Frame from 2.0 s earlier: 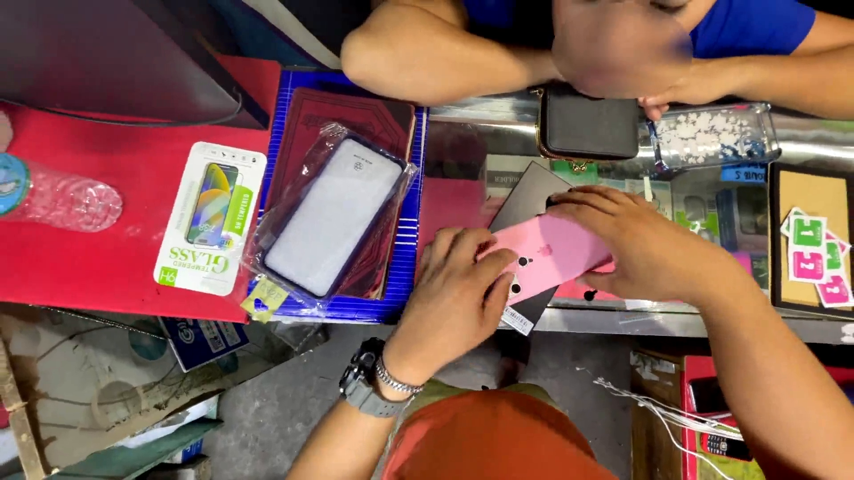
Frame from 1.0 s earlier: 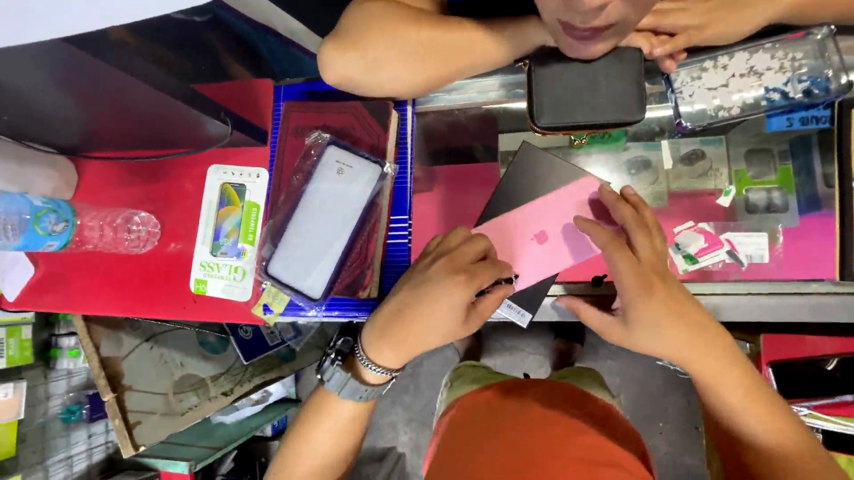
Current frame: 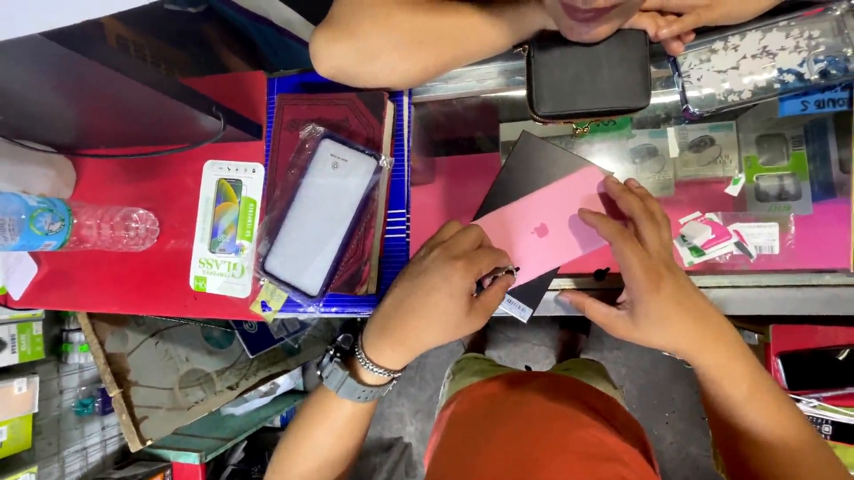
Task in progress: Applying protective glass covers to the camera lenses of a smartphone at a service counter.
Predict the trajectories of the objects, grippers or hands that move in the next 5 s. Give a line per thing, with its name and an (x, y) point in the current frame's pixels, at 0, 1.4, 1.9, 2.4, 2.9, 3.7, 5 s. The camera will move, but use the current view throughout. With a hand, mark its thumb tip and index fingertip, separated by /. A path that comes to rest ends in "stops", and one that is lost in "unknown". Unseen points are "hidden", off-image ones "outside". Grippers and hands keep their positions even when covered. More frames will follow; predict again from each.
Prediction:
pink phone case: (544, 228) (550, 231) (558, 237) (506, 287) (585, 418) outside (597, 472)
white iPhone: hidden (546, 234) (555, 240) (501, 290) (564, 403) outside (591, 478)
small round lens protector with black tab: (508, 272) (345, 220) (348, 219) (348, 219) (348, 219) hidden hidden
left hand: (510, 279)/(510, 270) (312, 239)/(318, 234) (414, 340)/(415, 309) (521, 292)/(474, 211) (619, 445)/(566, 322) outside/(573, 427) (595, 440)/(556, 398)
right hand: (565, 297)/(581, 217) (602, 251)/(545, 187) (616, 275)/(564, 200) (528, 352)/(517, 276) outside/(570, 463) outside outside

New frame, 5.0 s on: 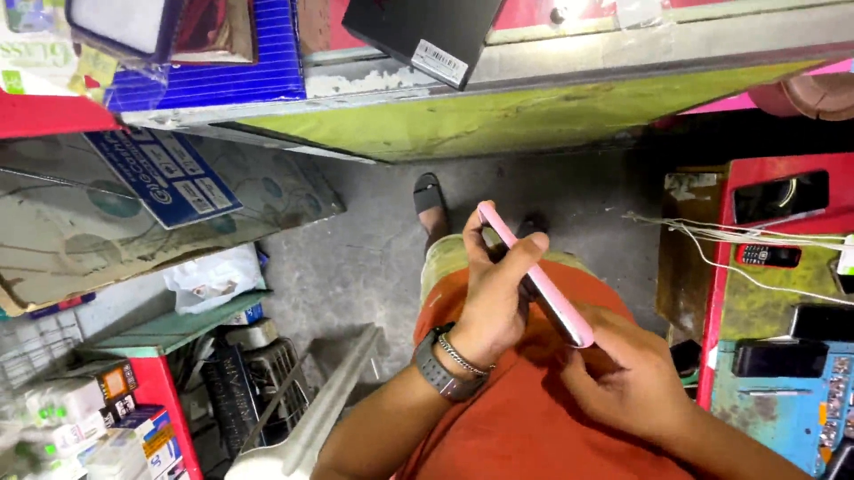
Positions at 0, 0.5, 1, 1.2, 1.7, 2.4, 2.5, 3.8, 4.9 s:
pink phone case: (538, 275) (542, 277) (538, 277) (538, 276) (533, 271) (542, 271) (542, 272) (533, 288) (524, 323)
white iPhone: (531, 281) (535, 284) (532, 284) (532, 283) (527, 278) (535, 283) (535, 284) (525, 299) (513, 328)
left hand: (538, 240)/(498, 210) (541, 242)/(495, 209) (539, 242)/(499, 209) (538, 241)/(499, 208) (532, 233)/(498, 205) (526, 232)/(494, 221) (525, 234)/(494, 222) (526, 254)/(497, 225) (545, 316)/(511, 246)
right hand: (575, 350)/(553, 323) (576, 337)/(560, 311) (568, 335)/(561, 314) (568, 335)/(560, 313) (570, 339)/(557, 319) (587, 342)/(570, 313) (587, 345)/(572, 314) (579, 362)/(561, 347) (563, 403)/(537, 341)

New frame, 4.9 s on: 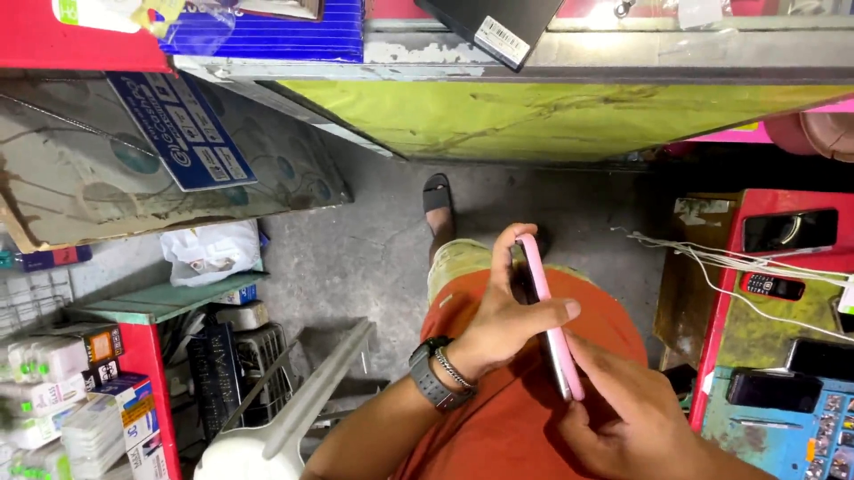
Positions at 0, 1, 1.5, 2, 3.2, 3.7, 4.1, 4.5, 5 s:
pink phone case: (551, 313) (560, 319) (584, 346) (615, 345) outside outside outside stops
white iPhone: (539, 317) (537, 324) (524, 353) (533, 339) (632, 240) (515, 190) (516, 55) outside outside
black phone box: (494, 24) (494, 24) (494, 24) (494, 24) (494, 24) (494, 24) (494, 24) (494, 24) outside
left hand: (574, 307)/(545, 236) (556, 357)/(533, 212) (548, 390)/(547, 234) (580, 387)/(565, 226) (627, 281)/(704, 209) (526, 182)/(599, 110) (553, 10)/outside outside (572, 19)/outside
right hand: (580, 398)/(564, 331) (555, 405)/(565, 310) (561, 416)/(558, 345) (566, 405)/(564, 335) outside outside (514, 192)/(625, 39) (638, 68)/outside outside

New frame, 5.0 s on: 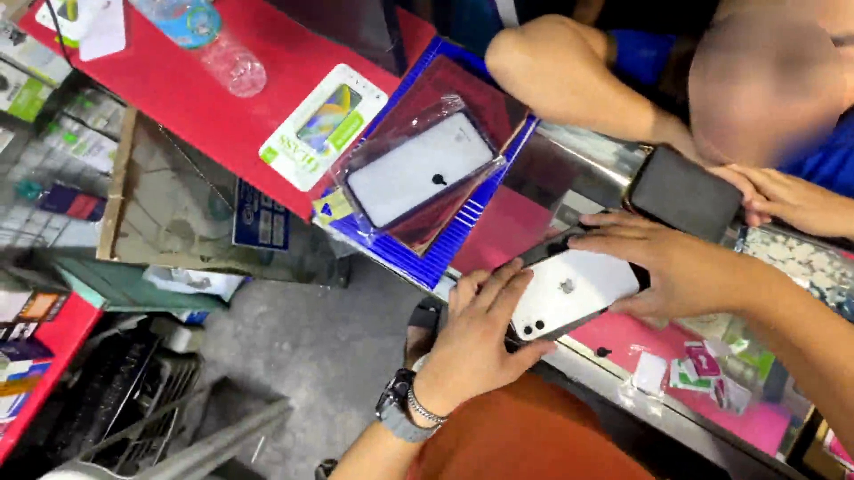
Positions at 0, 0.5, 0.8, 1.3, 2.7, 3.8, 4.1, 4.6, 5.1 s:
small white cleaning wipe: hidden hidden hidden hidden (721, 331) (730, 343) (645, 348) (536, 308) (526, 306)
left hand: (553, 349)/(526, 273) (519, 327)/(525, 257) (513, 317)/(522, 251) (511, 313)/(518, 250) (423, 175)/(430, 162) (420, 182)/(429, 171) (473, 283)/(478, 257) (510, 327)/(512, 251) (507, 327)/(513, 253)
right hand: (611, 313)/(574, 244) (597, 326)/(588, 245) (596, 334)/(598, 250) (594, 330)/(596, 249) (697, 374)/(718, 355) (727, 349)/(733, 355) (648, 353)/(657, 343) (548, 320)/(538, 306) (535, 310)/(534, 308)

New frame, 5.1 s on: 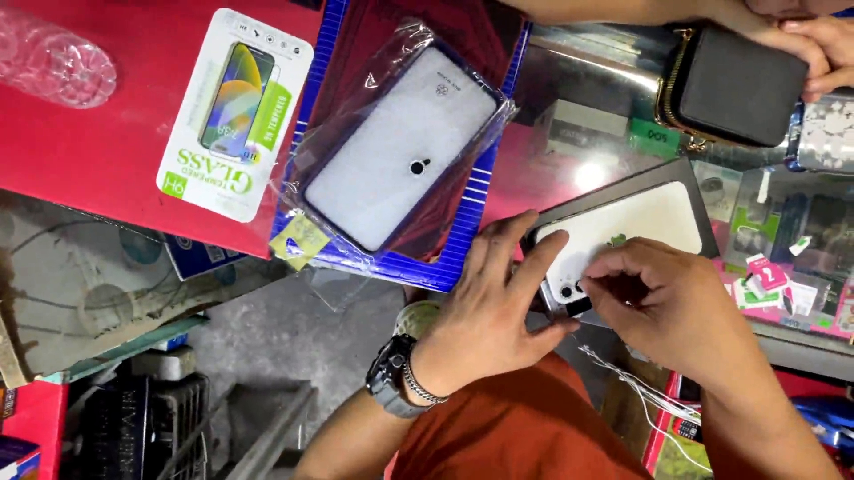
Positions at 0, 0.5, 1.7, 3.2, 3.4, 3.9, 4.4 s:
small white cleaning wipe: (579, 285) (589, 287) (590, 288) (612, 289) (586, 286) (690, 294) (623, 299)
left hand: (573, 325)/(561, 238) (573, 326)/(563, 240) (579, 326)/(564, 239) (579, 325)/(563, 240) (577, 324)/(562, 241) (558, 351)/(544, 276) (555, 325)/(545, 281)
right hand: (591, 288)/(589, 286) (607, 291)/(598, 291) (606, 287)/(601, 292) (626, 290)/(618, 287) (600, 286)/(595, 287) (691, 295)/(682, 285) (640, 307)/(631, 300)

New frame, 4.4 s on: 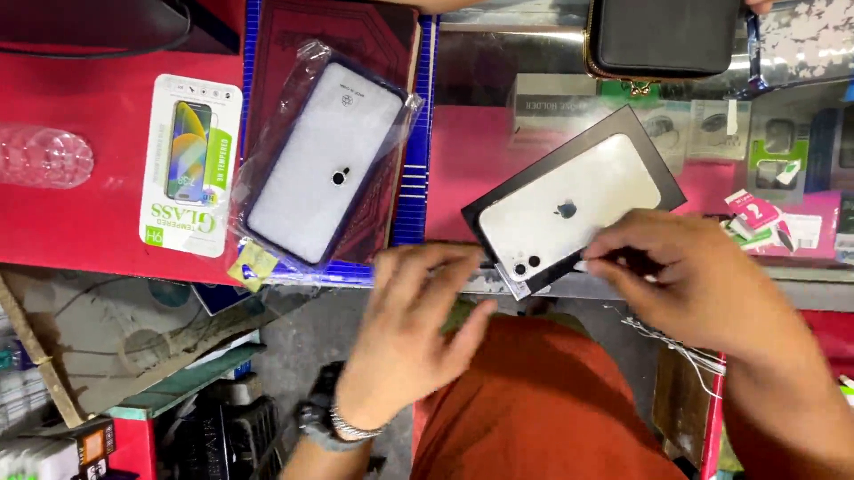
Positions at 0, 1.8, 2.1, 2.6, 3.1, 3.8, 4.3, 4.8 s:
small round lens protector with black tab: (339, 177) (331, 182) (320, 179) (492, 322) (528, 334) (535, 332) (543, 329) hidden
left hand: (487, 303)/(472, 260) (328, 192)/(325, 182) (313, 188)/(311, 175) (488, 330)/(475, 330) (503, 324)/(486, 334) (513, 324)/(503, 331) (528, 325)/(527, 323) (531, 330)/(527, 331)
right hand: (599, 269)/(590, 263) (749, 224)/(765, 206) (740, 230)/(757, 215) (600, 358)/(584, 337) (546, 346)/(535, 340) (548, 339)/(538, 344) (554, 337)/(546, 349) (560, 338)/(554, 349)

